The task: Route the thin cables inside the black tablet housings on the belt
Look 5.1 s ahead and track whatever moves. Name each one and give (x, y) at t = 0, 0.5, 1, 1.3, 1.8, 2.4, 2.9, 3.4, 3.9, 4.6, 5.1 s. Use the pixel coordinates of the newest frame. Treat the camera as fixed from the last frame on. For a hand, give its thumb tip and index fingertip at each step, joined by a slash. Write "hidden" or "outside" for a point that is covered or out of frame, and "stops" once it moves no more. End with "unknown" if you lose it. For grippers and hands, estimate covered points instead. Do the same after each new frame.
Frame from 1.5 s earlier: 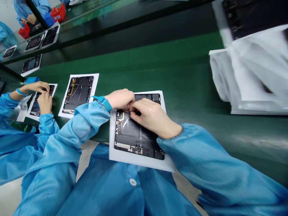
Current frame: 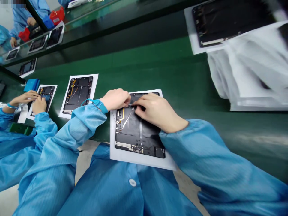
left hand: (124, 104)/(125, 106) (112, 114)/(112, 115) (111, 112)/(111, 108) (114, 110)/(113, 114) (113, 112)/(112, 115) (114, 112)/(113, 115) (120, 114)/(118, 116) (116, 123)/(113, 126) (117, 124)/(114, 125) (116, 119)/(114, 119) (118, 115)/(114, 115)
right hand: (137, 107)/(132, 107) (128, 112)/(124, 112) (122, 118)/(119, 120) (122, 121)/(123, 123) (131, 104)/(129, 105) (129, 104)/(129, 106) (118, 120)/(121, 120) (122, 120)/(118, 121) (121, 117)/(116, 119) (121, 112)/(118, 115) (121, 107)/(118, 106)

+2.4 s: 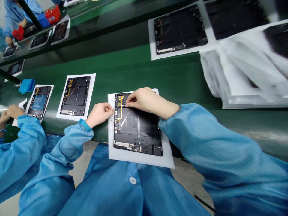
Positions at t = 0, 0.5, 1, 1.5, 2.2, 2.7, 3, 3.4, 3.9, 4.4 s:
left hand: (112, 111)/(111, 114) (119, 113)/(117, 115) (114, 123)/(112, 126) (115, 123)/(112, 124) (115, 118)/(112, 119) (117, 114)/(112, 115) (116, 111)/(112, 111) (116, 109)/(112, 109) stops
right hand: (127, 104)/(127, 106) (116, 119)/(119, 119) (120, 119)/(116, 121) (119, 117)/(114, 118) (119, 111)/(116, 115) (119, 106)/(116, 106) (119, 105)/(115, 105) (120, 104)/(116, 104) (120, 104)/(114, 104) (122, 105)/(118, 107)

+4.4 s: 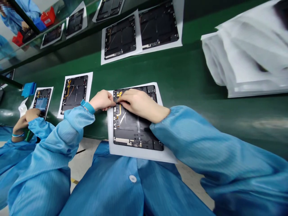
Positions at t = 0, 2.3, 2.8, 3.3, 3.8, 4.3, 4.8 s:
black tablet housing on white foam sheet: (137, 118) (120, 111) (71, 93) (66, 98) stops
black tablet housing on white foam sheet: (120, 37) (120, 37) (120, 37) (120, 37) (80, 51) (91, 51) (98, 55)
black tablet housing on white foam sheet: (158, 26) (158, 26) (158, 26) (112, 44) (108, 44) (120, 42) (147, 57)
left hand: (115, 106)/(112, 106) (104, 112)/(104, 115) (62, 94)/(63, 98) (54, 101)/(55, 103) (78, 77)/(77, 75) (78, 68)/(76, 68) (82, 62)/(78, 62)
right hand: (120, 102)/(116, 105) (143, 115)/(142, 110) (120, 93)/(118, 90) (123, 54)/(128, 51) (118, 49)/(120, 52) (137, 52)/(135, 54) (173, 60)/(167, 66)

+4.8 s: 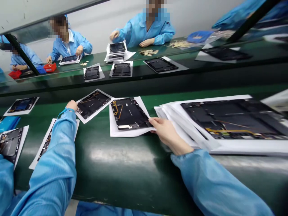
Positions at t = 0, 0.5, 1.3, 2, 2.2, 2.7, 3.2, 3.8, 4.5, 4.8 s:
black tablet housing on white foam sheet: (93, 104) (95, 117) (114, 174) (115, 179) stops
black tablet housing on white foam sheet: (130, 114) (147, 128) (156, 138) stops
left hand: (78, 105)/(75, 104) (75, 113)/(77, 114) (95, 200)/(91, 186) (97, 162)/(98, 162) (98, 163)/(99, 165) (88, 171)/(86, 171) (96, 153)/(93, 152) (81, 167)/(80, 166) (86, 167)/(89, 155) (93, 161)/(93, 159)
right hand: (148, 120)/(144, 122) (175, 142)/(172, 139) (147, 163)/(144, 159) (109, 141)/(110, 139) (109, 142)/(110, 140) (108, 142)/(108, 139) (105, 141)/(104, 139) (94, 151)/(94, 147) (95, 153)/(93, 149) (96, 157)/(94, 158)

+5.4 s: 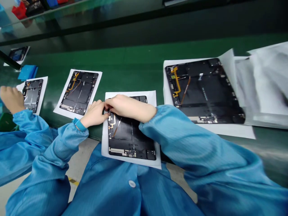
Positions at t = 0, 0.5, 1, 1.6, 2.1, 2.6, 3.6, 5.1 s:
left hand: (107, 114)/(107, 111) (108, 113)/(107, 112) (109, 110)/(111, 112) (114, 111)/(118, 111) (115, 109)/(114, 110) (117, 110)/(116, 110) (105, 109)/(110, 109) (109, 130)/(105, 133)
right hand: (111, 108)/(107, 110) (112, 109)/(109, 111) (124, 114)/(121, 116) (123, 113)/(121, 114) (123, 112)/(122, 115) (124, 112)/(124, 114) (127, 113)/(122, 114) (113, 122)/(110, 124)

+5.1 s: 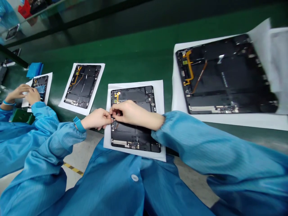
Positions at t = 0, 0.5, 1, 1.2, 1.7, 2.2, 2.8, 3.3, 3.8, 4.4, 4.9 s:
black tablet housing on white foam sheet: (135, 119) (135, 119) (135, 119) (135, 119) (135, 119) (135, 119) (135, 119) (135, 119) (135, 119) (127, 116) (82, 85)
black tablet housing on white foam sheet: (223, 77) (223, 77) (223, 77) (223, 77) (223, 77) (223, 77) (223, 77) (223, 77) (223, 77) (223, 77) (206, 74)
left hand: (111, 122)/(107, 125) (110, 118)/(108, 121) (110, 116)/(108, 119) (111, 114)/(107, 116) (111, 109)/(109, 112) (112, 106)/(108, 108) (112, 103)/(111, 103) (114, 101)/(114, 104) (111, 103)/(108, 106) (105, 128)/(102, 139) (94, 98)/(90, 97)
right hand: (115, 115)/(113, 117) (113, 110)/(110, 112) (113, 106)/(110, 109) (114, 104)/(110, 105) (115, 102)/(111, 104) (116, 102)/(112, 104) (124, 101)/(124, 105) (125, 100)/(124, 104) (127, 103)/(125, 105) (157, 120)/(149, 118) (240, 71)/(246, 67)

